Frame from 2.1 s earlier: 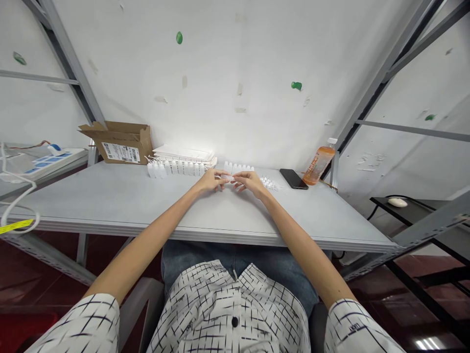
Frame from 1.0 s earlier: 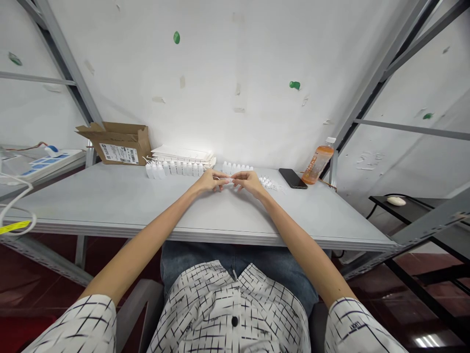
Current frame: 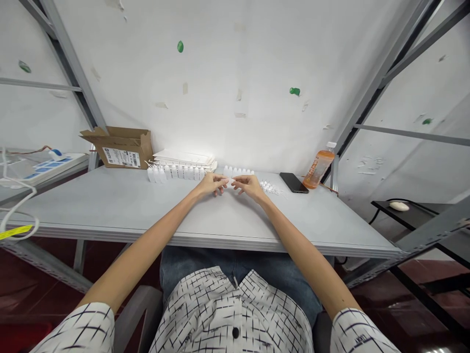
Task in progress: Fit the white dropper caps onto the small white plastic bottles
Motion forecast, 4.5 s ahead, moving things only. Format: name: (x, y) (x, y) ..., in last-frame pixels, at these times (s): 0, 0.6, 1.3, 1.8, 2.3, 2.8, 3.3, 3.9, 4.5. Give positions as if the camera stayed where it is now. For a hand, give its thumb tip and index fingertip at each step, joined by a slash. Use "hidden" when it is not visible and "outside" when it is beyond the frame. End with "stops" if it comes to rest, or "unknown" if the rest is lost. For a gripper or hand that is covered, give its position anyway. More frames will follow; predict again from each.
left hand: (233, 181)/(231, 182) (231, 186)/(231, 182) (231, 184)/(232, 179) (232, 177)/(228, 178) (231, 179)/(232, 182) (232, 174)/(228, 181) (226, 172)/(225, 178) (227, 180)/(225, 183) (231, 180)/(228, 184)
right hand: (231, 183)/(230, 182) (231, 185)/(231, 184) (233, 181)/(233, 181) (235, 179)/(235, 177) (233, 179)/(235, 179) (234, 180)/(234, 179) (242, 173)/(243, 175) (266, 176)/(266, 176) (265, 178)/(262, 180)

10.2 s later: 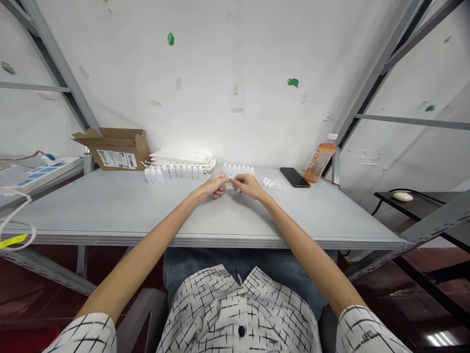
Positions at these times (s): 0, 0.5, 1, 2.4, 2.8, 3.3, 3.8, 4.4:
left hand: (230, 180)/(227, 182) (230, 181)/(227, 183) (231, 180)/(228, 183) (232, 192)/(233, 187) (233, 190)/(234, 185) (233, 188)/(235, 182) stops

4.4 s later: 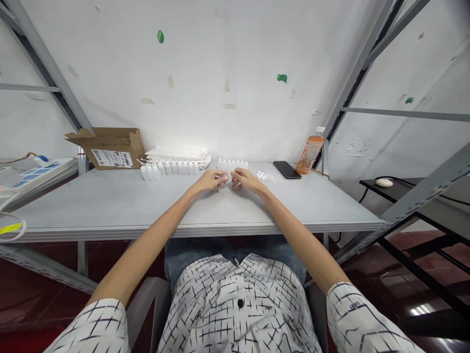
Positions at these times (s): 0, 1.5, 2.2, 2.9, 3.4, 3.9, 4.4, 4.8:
right hand: (228, 173)/(233, 179) (227, 169)/(235, 179) (227, 171)/(232, 173) (233, 168)/(235, 169) (235, 165)/(240, 163) (230, 171)/(233, 170) stops

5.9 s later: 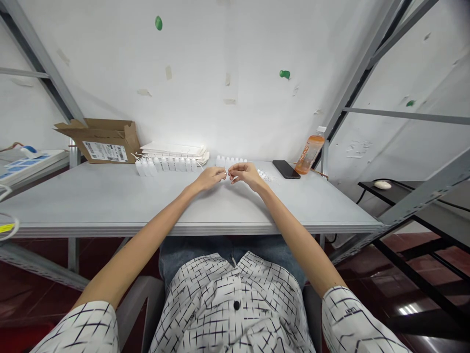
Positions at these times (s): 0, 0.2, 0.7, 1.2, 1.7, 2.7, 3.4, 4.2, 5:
small white plastic bottle: (224, 176) (224, 177) (224, 177) (224, 176) (224, 177) (222, 179) (218, 171) (207, 167) (207, 168)
white dropper cap: (228, 175) (228, 175) (227, 175) (227, 174) (227, 175) (225, 177) (222, 169) (210, 165) (210, 166)
left hand: (224, 176)/(223, 181) (224, 176)/(223, 181) (223, 176)/(223, 182) (224, 176)/(224, 182) (224, 176)/(223, 182) (224, 178)/(224, 184) (221, 172)/(224, 174) (214, 169)/(209, 167) (211, 169)/(209, 168)
right hand: (228, 173)/(230, 172) (228, 174)/(230, 173) (227, 174)/(230, 173) (228, 175)/(230, 174) (228, 174)/(230, 173) (225, 178)/(227, 177) (228, 170)/(230, 171) (229, 171)/(231, 173) (244, 173)/(240, 176)

